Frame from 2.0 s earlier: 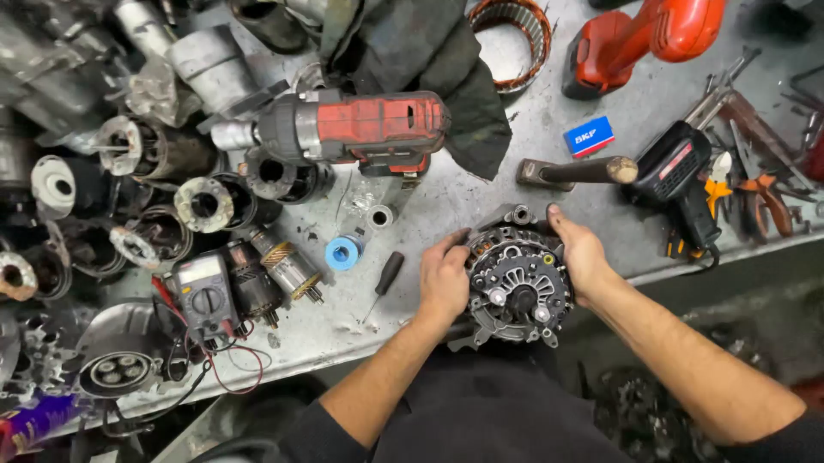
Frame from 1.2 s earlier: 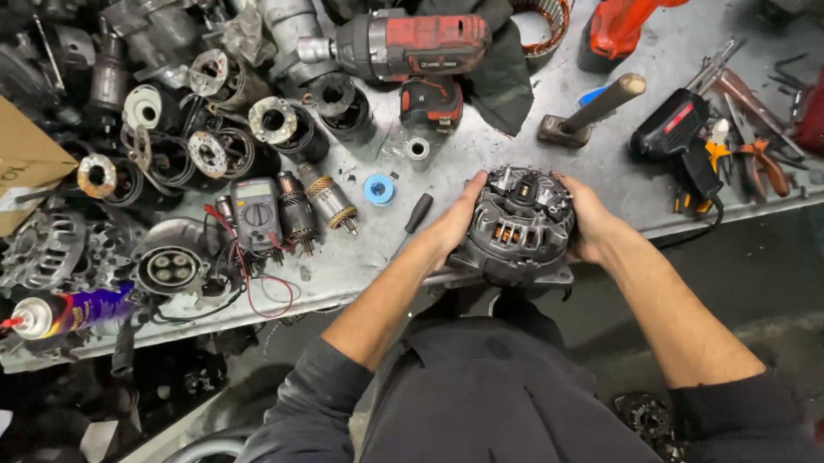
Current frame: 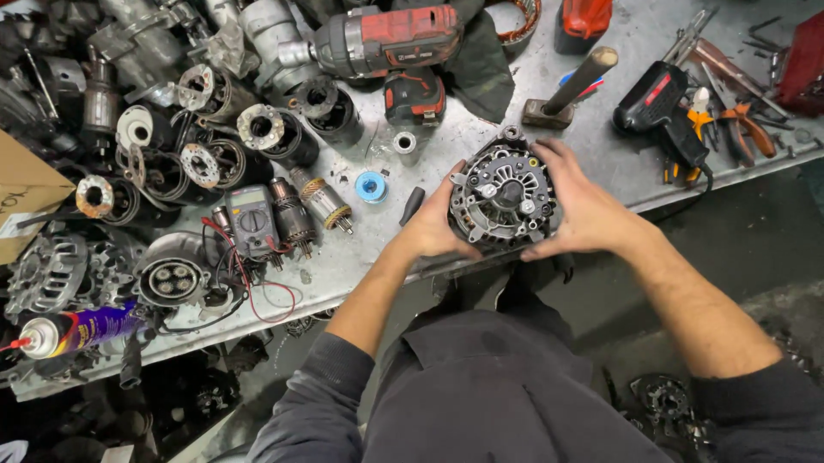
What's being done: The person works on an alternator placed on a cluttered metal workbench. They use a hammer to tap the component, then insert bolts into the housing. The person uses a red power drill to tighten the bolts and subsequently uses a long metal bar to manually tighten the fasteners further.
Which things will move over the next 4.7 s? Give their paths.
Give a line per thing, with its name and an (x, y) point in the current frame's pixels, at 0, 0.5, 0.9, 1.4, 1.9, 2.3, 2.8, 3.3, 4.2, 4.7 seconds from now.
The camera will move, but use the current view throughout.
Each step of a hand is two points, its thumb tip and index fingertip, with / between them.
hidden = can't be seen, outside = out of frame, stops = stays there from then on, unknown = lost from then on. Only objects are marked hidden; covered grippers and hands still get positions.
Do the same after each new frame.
left hand: (479, 259)/(462, 159) (474, 249)/(471, 157) (481, 249)/(466, 158) (482, 261)/(455, 163) (483, 245)/(460, 172) (453, 139)/(462, 158) (450, 176)/(452, 165) (457, 167)/(458, 167) (444, 164)/(462, 176) (449, 153)/(467, 171)
right hand: (529, 258)/(537, 141) (533, 253)/(542, 147) (518, 251)/(542, 149) (544, 247)/(558, 162) (533, 252)/(524, 176) (527, 119)/(490, 162) (533, 135)/(507, 162) (537, 137)/(507, 154) (526, 148)/(487, 177) (526, 143)/(489, 170)

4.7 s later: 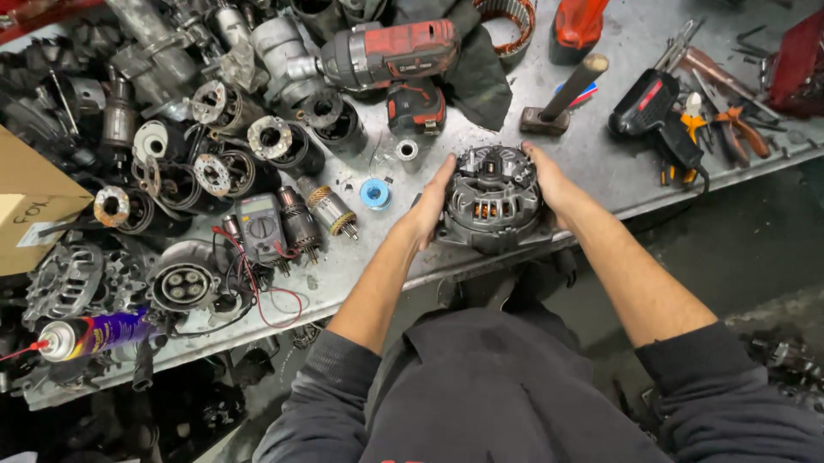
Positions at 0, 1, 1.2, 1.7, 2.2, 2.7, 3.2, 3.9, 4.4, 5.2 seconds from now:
left hand: (451, 157)/(470, 177) (435, 180)/(456, 186) (451, 194)/(463, 191) (464, 205)/(454, 186) (457, 193)/(453, 183) (476, 196)/(467, 180) (484, 193)/(464, 180) (483, 192)/(468, 177) (474, 200)/(445, 181) (483, 222)/(460, 170)
right hand: (526, 146)/(491, 175) (522, 146)/(512, 178) (519, 147)/(509, 174) (530, 149)/(505, 169) (537, 160)/(532, 184) (541, 174)/(516, 185) (549, 173)/(520, 190) (549, 171)/(513, 189) (528, 189)/(513, 202) (517, 247)/(546, 169)

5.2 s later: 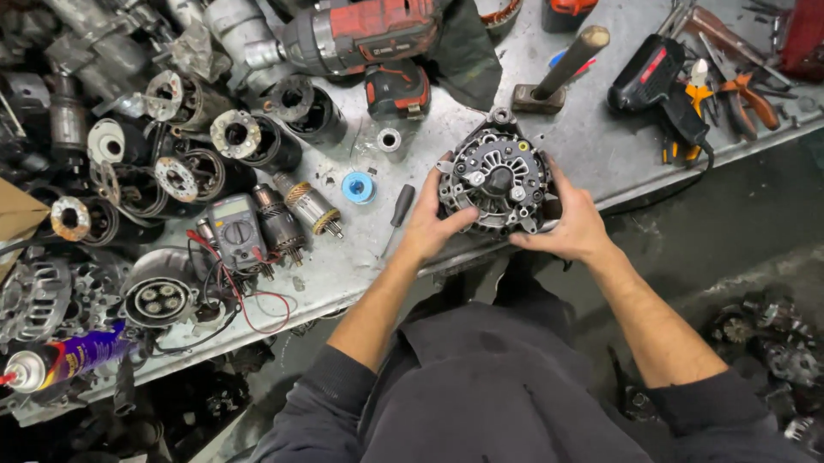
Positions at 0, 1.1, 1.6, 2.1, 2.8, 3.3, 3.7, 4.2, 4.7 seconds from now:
short wooden-handled hammer: (558, 76) (558, 76) (599, 52) (595, 133) (638, 144) (618, 260) (601, 257) (519, 255) (522, 258)
left hand: (477, 214)/(450, 156) (483, 222)/(453, 155) (484, 231)/(448, 153) (481, 234)/(450, 152) (484, 231)/(448, 152) (498, 233)/(443, 161) (498, 228)/(437, 160) (440, 176)/(439, 162) (443, 157)/(456, 143)
right hand: (514, 239)/(544, 152) (559, 95)/(546, 55) (609, 80)/(649, 60) (602, 154)/(605, 191) (614, 182)/(626, 212) (594, 289)/(606, 300) (580, 287)/(597, 292) (526, 283)/(554, 285) (533, 295)/(559, 295)

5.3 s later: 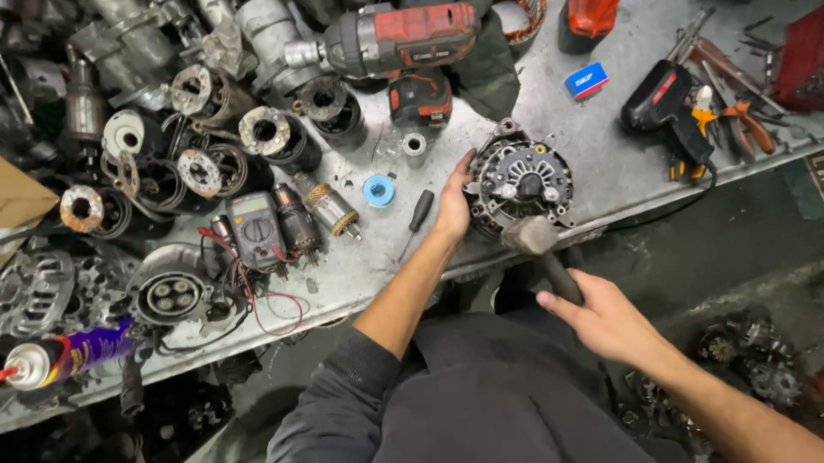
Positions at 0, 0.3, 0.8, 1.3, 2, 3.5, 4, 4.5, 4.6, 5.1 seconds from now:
silver alternator: (520, 184) (516, 182) (496, 184) (505, 180) (509, 176) (543, 177) (537, 167) stops
short wooden-handled hammer: (548, 260) (569, 261) (515, 199) (460, 216) (521, 199) (642, 134) stops
left hand: (461, 175)/(476, 149) (460, 174)/(474, 149) (510, 243)/(446, 176) (499, 239)/(465, 192) (508, 237)/(451, 172) (456, 266)/(425, 215) (381, 269)/(347, 245) (655, 137)/(681, 139) (656, 128)/(705, 123) (684, 146)/(665, 124)
right hand: (546, 296)/(557, 294) (545, 294)/(561, 282) (512, 245)/(530, 241) (463, 252)/(476, 239) (525, 255)/(533, 245) (737, 131)/(743, 116) (715, 151)/(723, 148) (738, 145)/(742, 137) (729, 146)/(736, 140) (713, 131)/(728, 121)

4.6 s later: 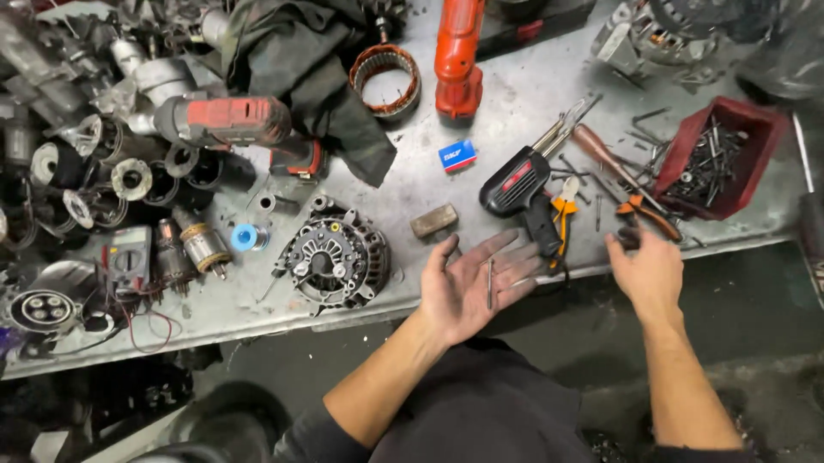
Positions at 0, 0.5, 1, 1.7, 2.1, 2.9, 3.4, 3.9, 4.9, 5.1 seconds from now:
bunch of long steel bolts: (491, 283) (475, 281) (479, 278) (481, 291) (471, 288) (506, 286) (476, 302) (407, 325) (282, 371) (280, 369)
left hand: (455, 232)/(517, 229) (475, 256)/(489, 223) (475, 258)/(496, 224) (478, 278)/(491, 240) (459, 267)/(481, 242) (489, 242)/(527, 248) (479, 288)/(489, 263) (387, 315)/(424, 282) (284, 354)/(302, 338) (282, 350)/(299, 340)
right hand: (605, 239)/(620, 231) (590, 220)/(610, 211) (537, 304)/(534, 298) (610, 219)/(617, 212) (587, 203)/(606, 196) (526, 270)/(534, 248) (585, 189)/(591, 176) (587, 196)/(587, 187) (368, 311)/(378, 297) (368, 307)/(376, 298)

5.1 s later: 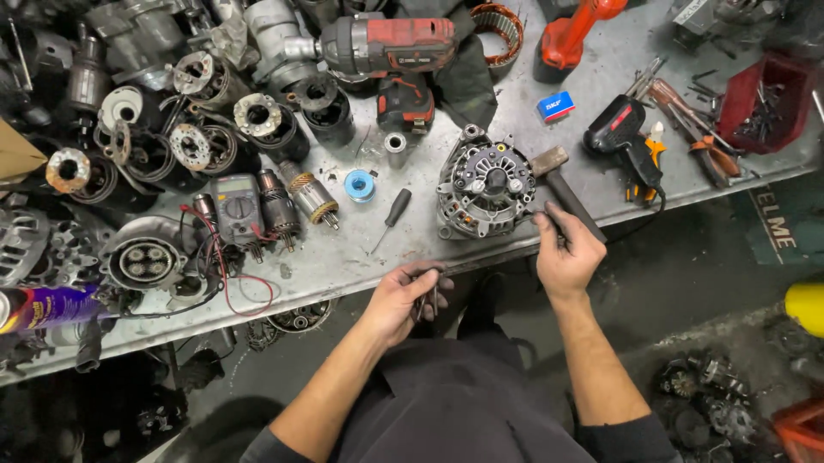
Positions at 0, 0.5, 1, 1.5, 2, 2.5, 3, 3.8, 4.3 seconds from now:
bunch of long steel bolts: (426, 296) (416, 254) hidden hidden hidden hidden (475, 282) (543, 265) (529, 258)
left hand: (432, 273)/(441, 267) (444, 257)/(434, 243) (467, 240)/(432, 183) (468, 243)/(434, 184) (465, 242)/(437, 180) (467, 241)/(436, 178) (468, 288)/(475, 258) (433, 201)/(436, 153) (435, 200)/(435, 161)
right hand: (538, 214)/(548, 204) (544, 224)/(545, 204) (526, 231)/(537, 219) (530, 224)/(540, 170) (521, 235)/(540, 169) (517, 241)/(542, 172) (491, 282)/(496, 263) (554, 247)/(545, 242) (549, 242)/(545, 240)

